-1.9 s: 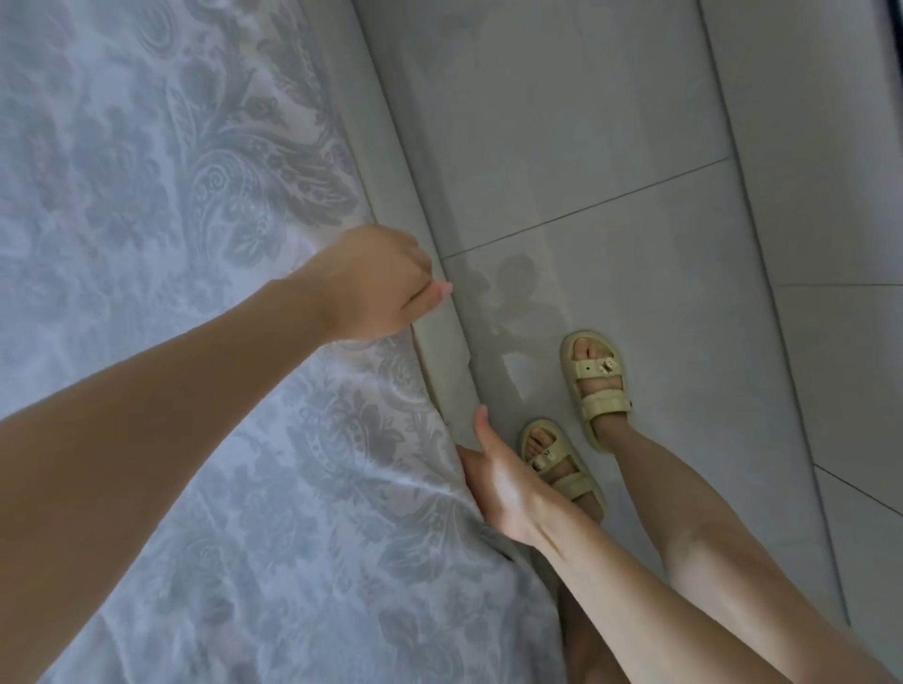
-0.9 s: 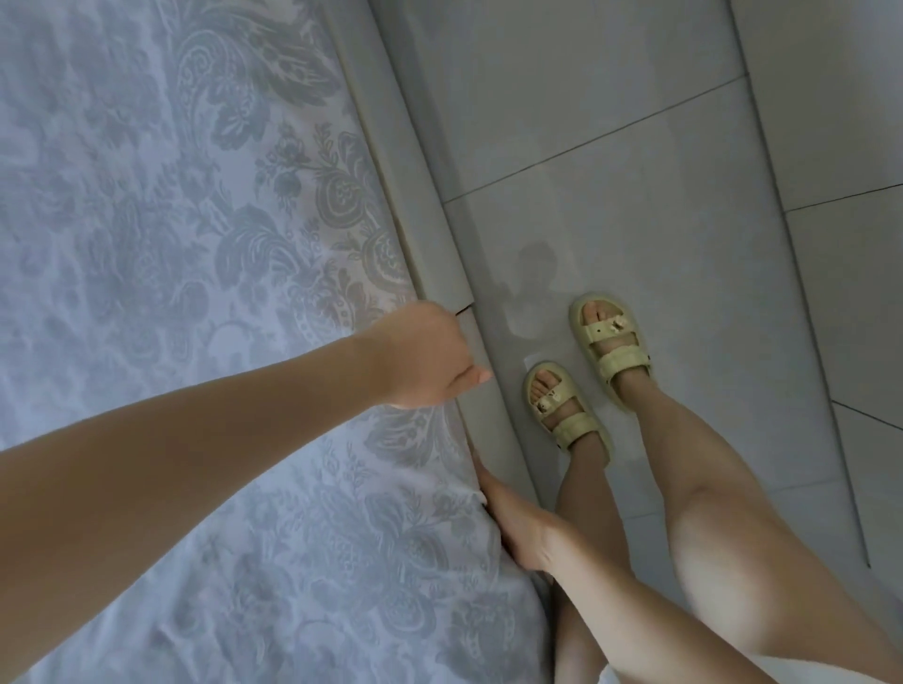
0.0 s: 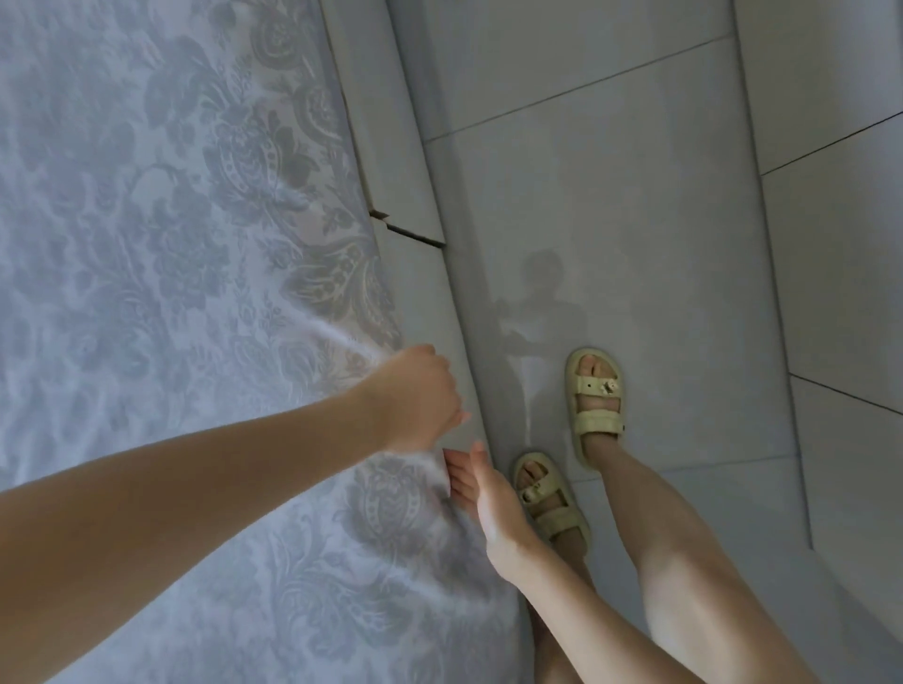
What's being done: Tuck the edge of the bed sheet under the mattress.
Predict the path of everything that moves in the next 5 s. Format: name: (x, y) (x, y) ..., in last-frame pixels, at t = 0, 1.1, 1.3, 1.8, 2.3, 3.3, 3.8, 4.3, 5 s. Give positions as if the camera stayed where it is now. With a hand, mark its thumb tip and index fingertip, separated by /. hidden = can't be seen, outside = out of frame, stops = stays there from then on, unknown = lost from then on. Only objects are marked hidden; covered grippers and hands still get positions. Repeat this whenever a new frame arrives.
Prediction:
grey floral bed sheet: (219, 331) (227, 483) (236, 506) (258, 551) (297, 634) outside outside outside outside
left hand: (470, 405)/(430, 407) (465, 491)/(435, 487) (450, 494)/(421, 508) (494, 564)/(449, 547) (506, 623)/(469, 609) outside outside outside outside
right hand: (471, 443)/(433, 455) (506, 571)/(461, 602) (492, 631)/(452, 616) (482, 639)/(498, 630) outside outside outside outside outside

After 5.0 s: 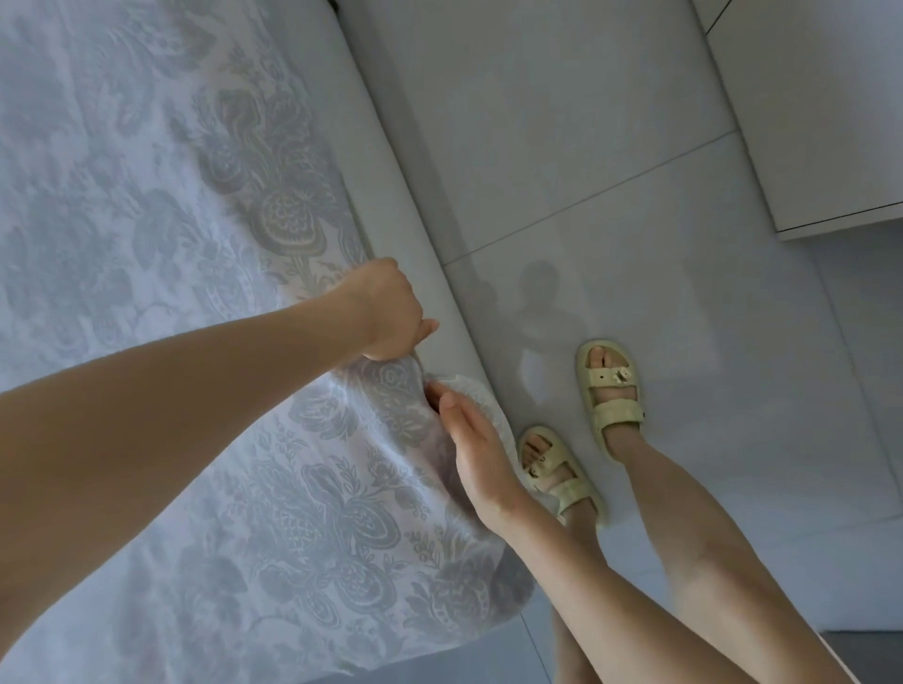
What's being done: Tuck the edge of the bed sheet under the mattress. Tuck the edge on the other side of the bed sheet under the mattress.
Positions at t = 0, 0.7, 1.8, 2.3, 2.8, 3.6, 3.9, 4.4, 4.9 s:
grey floral bed sheet: (212, 289) (205, 336) outside outside (210, 633) (236, 645) outside outside outside
left hand: (441, 322)/(393, 321) (449, 363)/(406, 365) outside outside (481, 597)/(482, 573) (546, 615)/(543, 631) outside outside outside
right hand: (445, 391)/(413, 383) (478, 435)/(429, 475) outside/(288, 670) outside (449, 670)/(445, 603) (511, 638)/(465, 572) outside outside outside/(303, 626)

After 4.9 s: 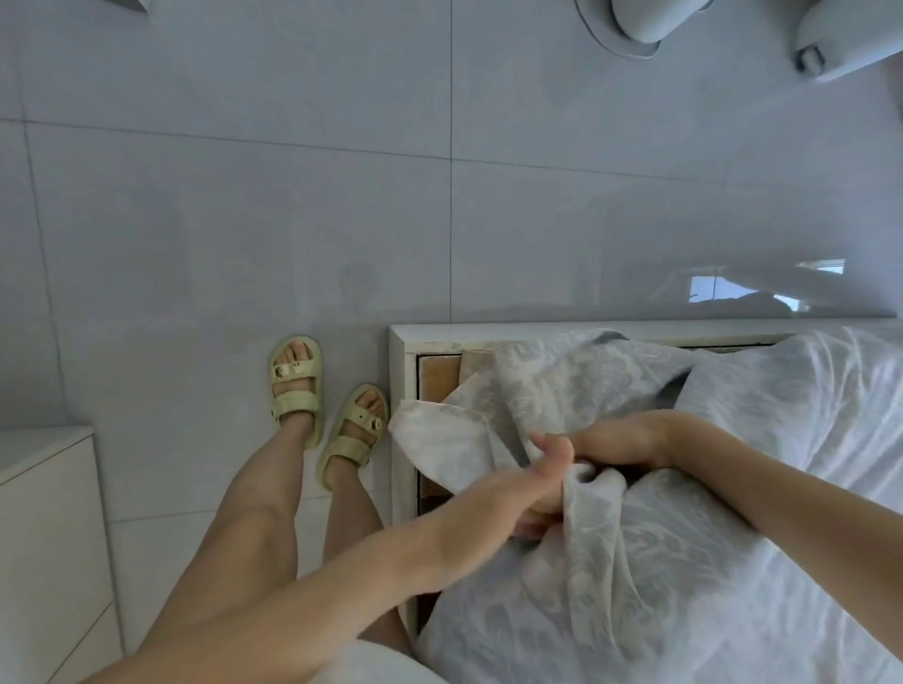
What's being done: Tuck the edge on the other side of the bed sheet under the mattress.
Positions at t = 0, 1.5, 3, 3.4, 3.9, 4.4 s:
grey floral bed sheet: (691, 529) (710, 533) (638, 526) (628, 516) (625, 475) (652, 473)
left hand: (570, 436)/(583, 496) (578, 489)/(625, 519) (434, 461)/(483, 477) (444, 426)/(483, 445) (439, 339)/(447, 364) (521, 326)/(513, 341)
right hand: (528, 433)/(545, 508) (579, 418)/(616, 457) (486, 381)/(504, 432) (460, 357)/(495, 410) (440, 308)/(457, 355) (606, 295)/(595, 317)

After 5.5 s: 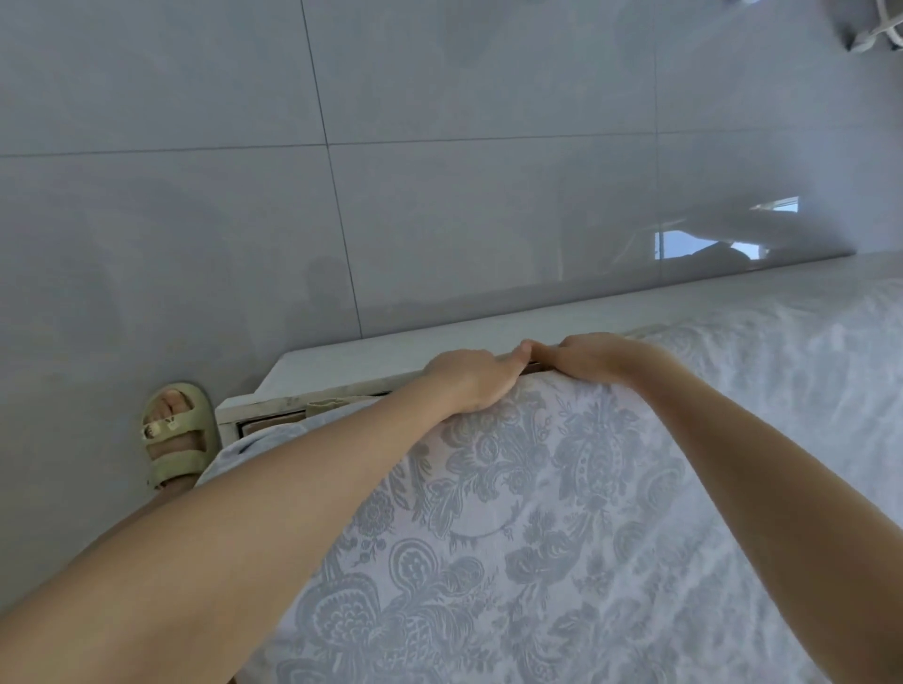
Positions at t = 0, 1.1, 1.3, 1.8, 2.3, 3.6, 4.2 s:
grey floral bed sheet: (607, 515) (592, 515) (597, 539) (557, 614) outside outside outside
left hand: (535, 339)/(498, 391) (461, 351)/(443, 370) (445, 338)/(430, 347) (147, 478)/(164, 498) (148, 650)/(152, 665) outside outside
right hand: (520, 338)/(549, 369) (616, 306)/(644, 326) (506, 345)/(521, 380) (317, 440)/(347, 427) outside/(234, 665) outside outside

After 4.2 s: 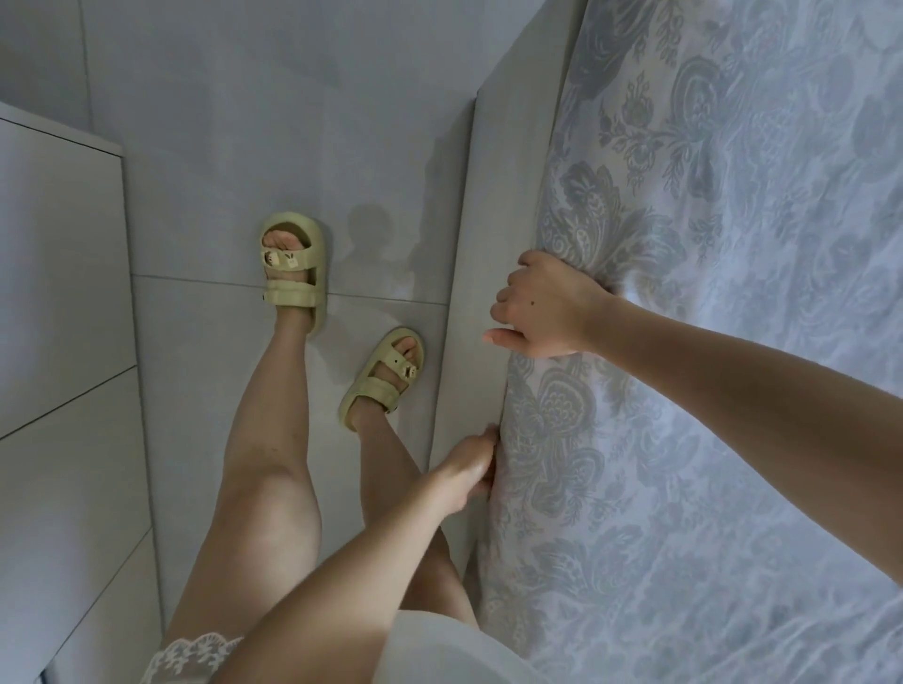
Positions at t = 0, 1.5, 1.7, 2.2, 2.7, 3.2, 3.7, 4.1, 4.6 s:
grey floral bed sheet: (720, 317) outside outside outside outside outside outside outside outside

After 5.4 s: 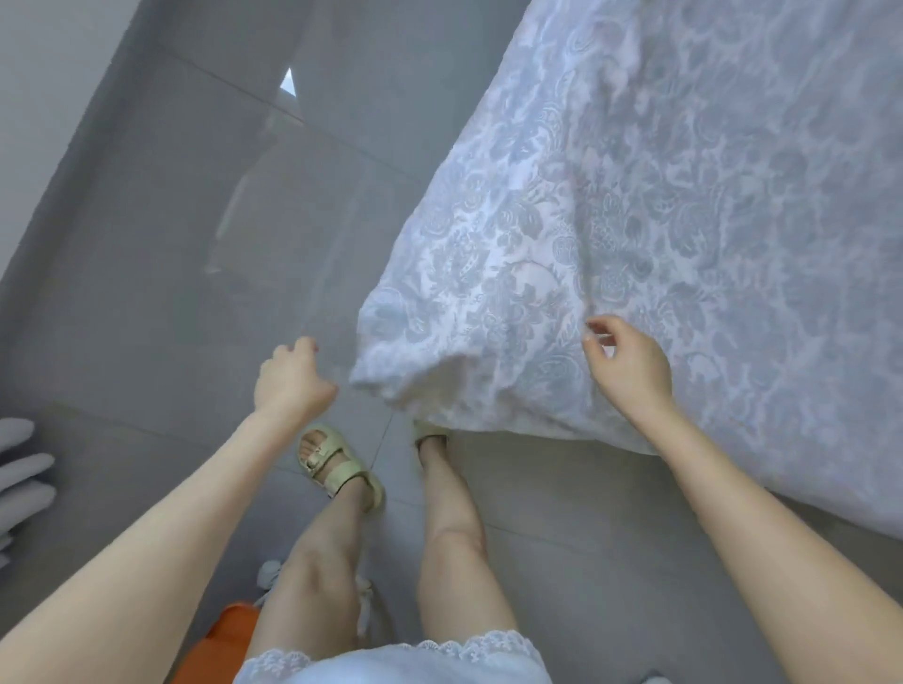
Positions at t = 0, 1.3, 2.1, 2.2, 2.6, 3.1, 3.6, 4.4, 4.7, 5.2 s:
grey floral bed sheet: (677, 240) (666, 328) (674, 305) (710, 170) (710, 170) (710, 170) (710, 170) (710, 170) (710, 170) outside
left hand: (332, 381)/(309, 346) (502, 478)/(505, 472) (479, 448)/(472, 445) (461, 442)/(460, 437) (370, 353)/(385, 353) outside outside outside outside outside
right hand: (587, 333)/(586, 323) (586, 399)/(590, 346) (596, 417)/(589, 375) (588, 390)/(588, 374) (573, 282)/(562, 288) outside outside outside outside outside

